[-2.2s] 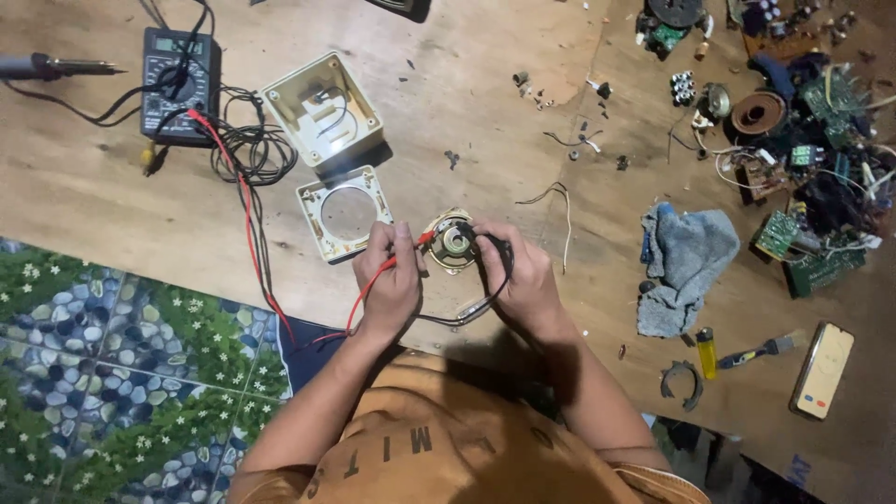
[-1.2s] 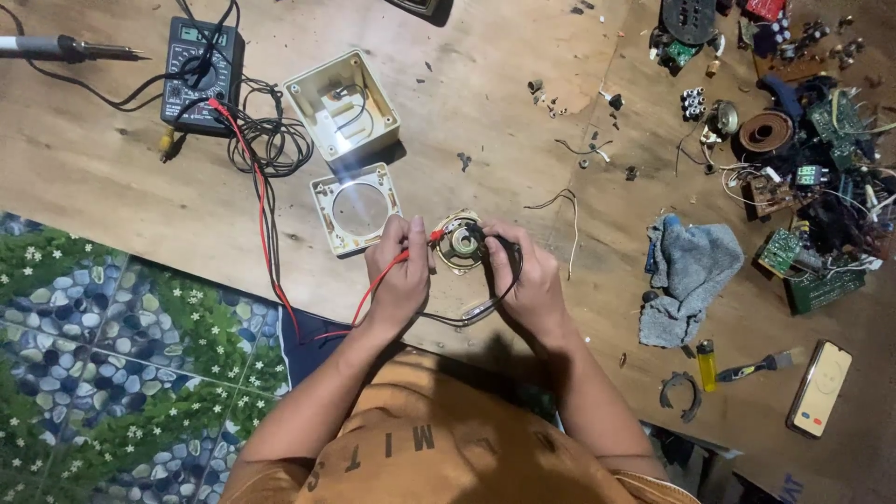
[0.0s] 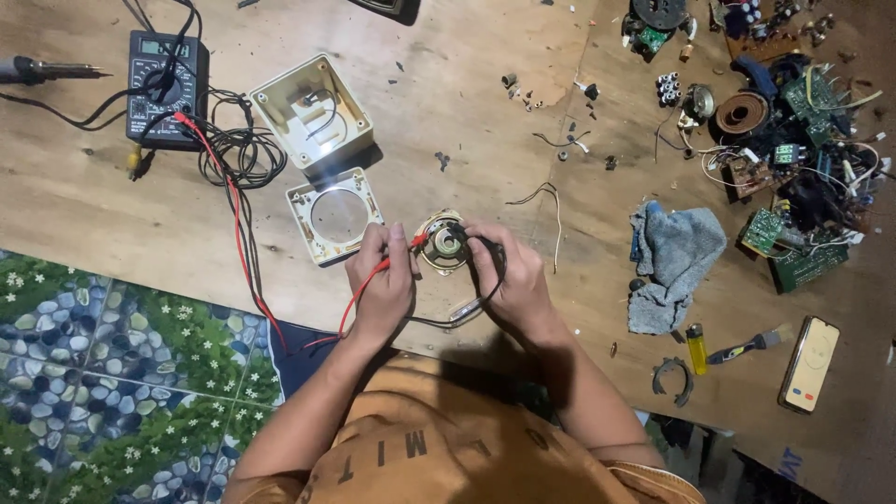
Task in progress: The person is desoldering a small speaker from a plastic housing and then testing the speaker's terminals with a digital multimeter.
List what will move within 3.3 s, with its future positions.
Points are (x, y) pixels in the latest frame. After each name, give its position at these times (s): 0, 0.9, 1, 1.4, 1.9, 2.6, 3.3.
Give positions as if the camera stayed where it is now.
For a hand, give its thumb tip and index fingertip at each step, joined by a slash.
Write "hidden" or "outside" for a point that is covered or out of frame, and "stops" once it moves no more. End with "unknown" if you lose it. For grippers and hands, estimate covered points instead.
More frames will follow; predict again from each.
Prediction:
red multimeter test probe: (402, 252) (211, 237) (217, 243) (234, 256) (265, 255) stops
black multimeter test probe: (472, 235) (250, 249) (211, 227) (205, 242) (174, 229) stops
black digital multimeter: (167, 90) (167, 90) (167, 90) (167, 90) (149, 100) (154, 92) (68, 112)
left hand: (396, 227)/(404, 255) (184, 234)/(178, 231) (187, 240)/(197, 244) (148, 256)/(217, 280) (165, 276)/(203, 310) (180, 212)/(122, 201) (215, 265)/(136, 244)
right hand: (472, 239)/(468, 232) (265, 221)/(264, 210) (238, 206)/(235, 197) (243, 236)/(213, 201) (143, 116)/(138, 106) (155, 90)/(165, 86) (281, 114)/(267, 49)

